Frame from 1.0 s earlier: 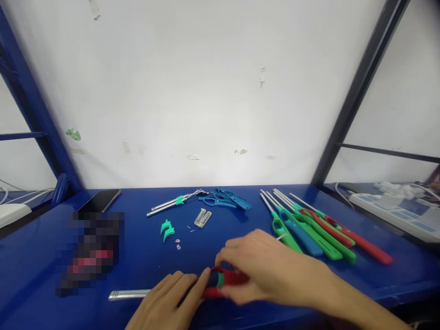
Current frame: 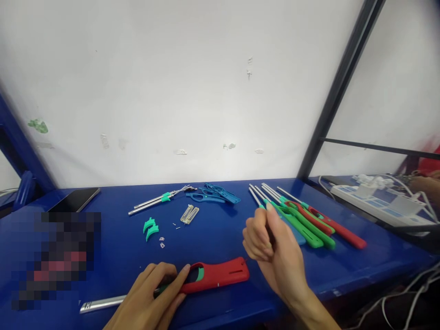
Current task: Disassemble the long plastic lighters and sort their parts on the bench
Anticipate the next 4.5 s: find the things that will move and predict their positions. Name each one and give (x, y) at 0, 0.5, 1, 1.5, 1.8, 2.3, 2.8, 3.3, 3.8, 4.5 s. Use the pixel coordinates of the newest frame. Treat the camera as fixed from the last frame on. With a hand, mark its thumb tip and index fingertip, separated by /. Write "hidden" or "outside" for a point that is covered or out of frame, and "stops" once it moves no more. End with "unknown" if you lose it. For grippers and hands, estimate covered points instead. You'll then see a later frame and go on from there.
small purple screwdriver: (269, 233) (251, 231) (250, 227) (247, 234) (250, 230) (250, 229) (251, 226) (251, 229) (247, 226) (248, 224)
right hand: (265, 207)/(264, 245) (256, 215)/(244, 224) (256, 217)/(245, 213) (250, 230)/(241, 222) (251, 226)/(249, 218) (247, 229)/(247, 219) (249, 226)/(249, 215) (254, 225)/(248, 216) (248, 232)/(244, 214) (248, 229)/(245, 209)

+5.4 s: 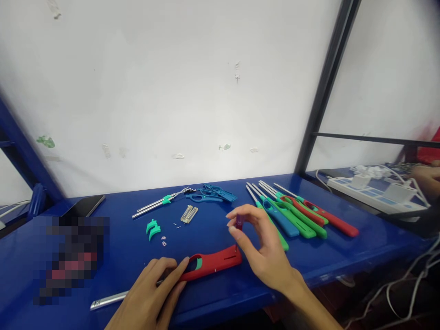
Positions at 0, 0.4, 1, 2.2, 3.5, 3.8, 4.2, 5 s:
small purple screwdriver: (239, 223) (241, 219) (244, 225) (254, 227) (241, 237) (240, 237) (240, 235) (234, 237)
left hand: (180, 285)/(192, 260) (182, 284)/(193, 259) (181, 286)/(193, 257) (180, 286)/(192, 260) (175, 283)/(196, 259) (180, 283)/(196, 259) (172, 281)/(195, 264) (171, 281)/(194, 269)
right hand: (236, 227)/(234, 213) (240, 225)/(235, 206) (237, 227)/(235, 212) (238, 228)/(234, 227) (233, 240)/(237, 249) (232, 239)/(237, 248) (232, 238)/(236, 247) (230, 235)/(234, 244)

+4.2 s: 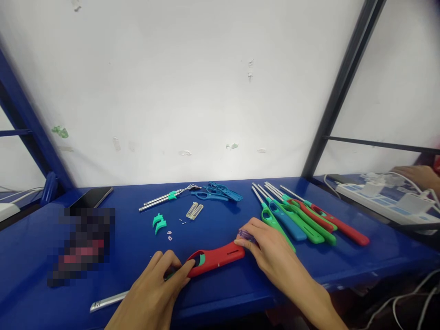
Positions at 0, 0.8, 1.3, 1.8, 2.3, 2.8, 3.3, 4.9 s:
red long lighter body: (212, 259) (211, 259) (210, 259) (210, 259) (210, 260) (216, 266) (218, 275) (231, 292)
small purple screwdriver: (245, 235) (239, 236) (218, 232) (178, 214) (185, 211) (233, 250) (239, 266) (264, 265)
left hand: (178, 275)/(200, 260) (176, 275)/(199, 265) (179, 274)/(198, 265) (181, 272)/(197, 263) (182, 273)/(197, 267) (187, 281)/(193, 257) (174, 292)/(186, 283) unknown
right hand: (237, 237)/(241, 247) (236, 234)/(239, 243) (214, 233)/(213, 238) (182, 214)/(185, 215) (180, 215)/(187, 216) (219, 291)/(233, 267) (221, 300)/(240, 283) (240, 321)/(267, 310)

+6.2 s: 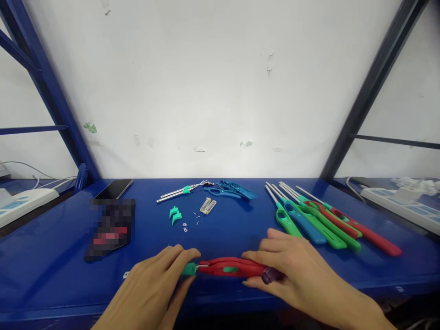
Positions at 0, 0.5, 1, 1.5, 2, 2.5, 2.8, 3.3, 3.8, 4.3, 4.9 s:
red long lighter body: (235, 268) (235, 266) (234, 270) (232, 272) (232, 271) (232, 270) (228, 274) stops
small purple screwdriver: (271, 275) (269, 285) (264, 283) (262, 283) (262, 280) (257, 277) (258, 276) (268, 237) (260, 267) (258, 268) (258, 270)
green lighter trigger: hidden hidden hidden hidden hidden hidden hidden (222, 267) (220, 266) (172, 229) (170, 229)
clear lighter fuel tank: hidden hidden hidden hidden hidden hidden hidden (249, 261) (242, 261) (243, 261) (239, 260)
metal lighter nozzle with green collar and wires: hidden hidden hidden hidden hidden hidden hidden (148, 269) (147, 269) (173, 266) (159, 268)
left hand: (187, 277)/(198, 254) (191, 268)/(204, 249) (189, 273)/(217, 266) (198, 281)/(213, 273) (197, 282)/(215, 270) (202, 273)/(210, 274) (201, 264)/(213, 250) (210, 262)/(218, 261) (205, 255)/(211, 261) (165, 230)/(169, 228) (213, 257)/(223, 261)
right hand: (247, 281)/(243, 266) (246, 274)/(235, 262) (244, 276)/(233, 263) (244, 278)/(231, 265) (250, 275)/(231, 261) (249, 274)/(231, 263) (247, 268)/(234, 259) (256, 235)/(252, 226) (257, 266)/(239, 260) (258, 263)/(239, 259) (264, 263)/(239, 259)

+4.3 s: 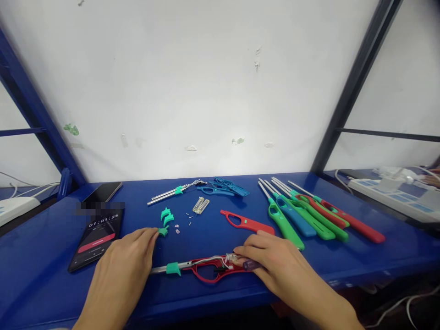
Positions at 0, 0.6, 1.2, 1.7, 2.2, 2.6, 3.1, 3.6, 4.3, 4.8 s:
red long lighter body: (221, 270) (223, 270) (224, 260) (218, 260) (218, 260) (218, 260) (218, 260) (220, 266) (218, 254) (219, 253)
small purple screwdriver: (251, 265) (251, 267) (249, 260) (231, 204) (215, 203) (216, 204) (215, 213) (227, 238) stops
clear lighter fuel tank: (235, 259) (231, 259) (226, 242) (215, 205) (210, 210) (210, 210) stops
metal lighter nozzle with green collar and wires: (165, 270) (149, 274) (135, 288) (167, 279) (167, 279) (167, 279) (181, 268) (114, 286) (137, 259) (131, 260)
left hand: (155, 234)/(160, 231) (205, 258)/(216, 261) (207, 258)/(212, 241) (196, 208)/(203, 213) (174, 228)/(176, 235) (178, 220)/(184, 226) (190, 261)/(194, 267) (191, 253)/(194, 271) (192, 243)/(194, 256) (189, 241)/(191, 251)
right hand: (251, 260)/(232, 257) (257, 260)/(232, 258) (234, 244)/(224, 241) (229, 201)/(212, 205) (213, 208)/(209, 208) (220, 203)/(216, 207) (217, 214)/(215, 219) (229, 286)/(229, 252) (224, 271)/(236, 248) (224, 270)/(237, 247)

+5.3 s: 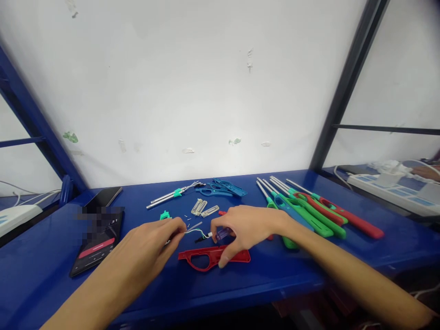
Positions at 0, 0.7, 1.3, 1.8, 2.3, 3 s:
red long lighter body: (216, 257) (215, 256) (215, 256) (215, 256) (215, 256) (243, 225)
small purple screwdriver: (224, 233) (219, 222) (225, 199) (236, 196) (241, 192) (250, 210)
red lighter cover half: (223, 213) (223, 213) (223, 213) (223, 213) (243, 202) (239, 200)
metal lighter nozzle with green collar and wires: (170, 240) (169, 249) (164, 226) (181, 203) (165, 191) (167, 196)
left hand: (181, 231)/(181, 241) (166, 251)/(174, 237) (154, 229)/(160, 230) (175, 209)/(172, 206) (165, 196)/(158, 190) (166, 203)/(161, 197)
right hand: (219, 270)/(217, 240) (206, 235)/(210, 235) (213, 201)/(207, 193) (228, 203)/(238, 207) (238, 203)/(241, 198) (254, 237)/(256, 222)

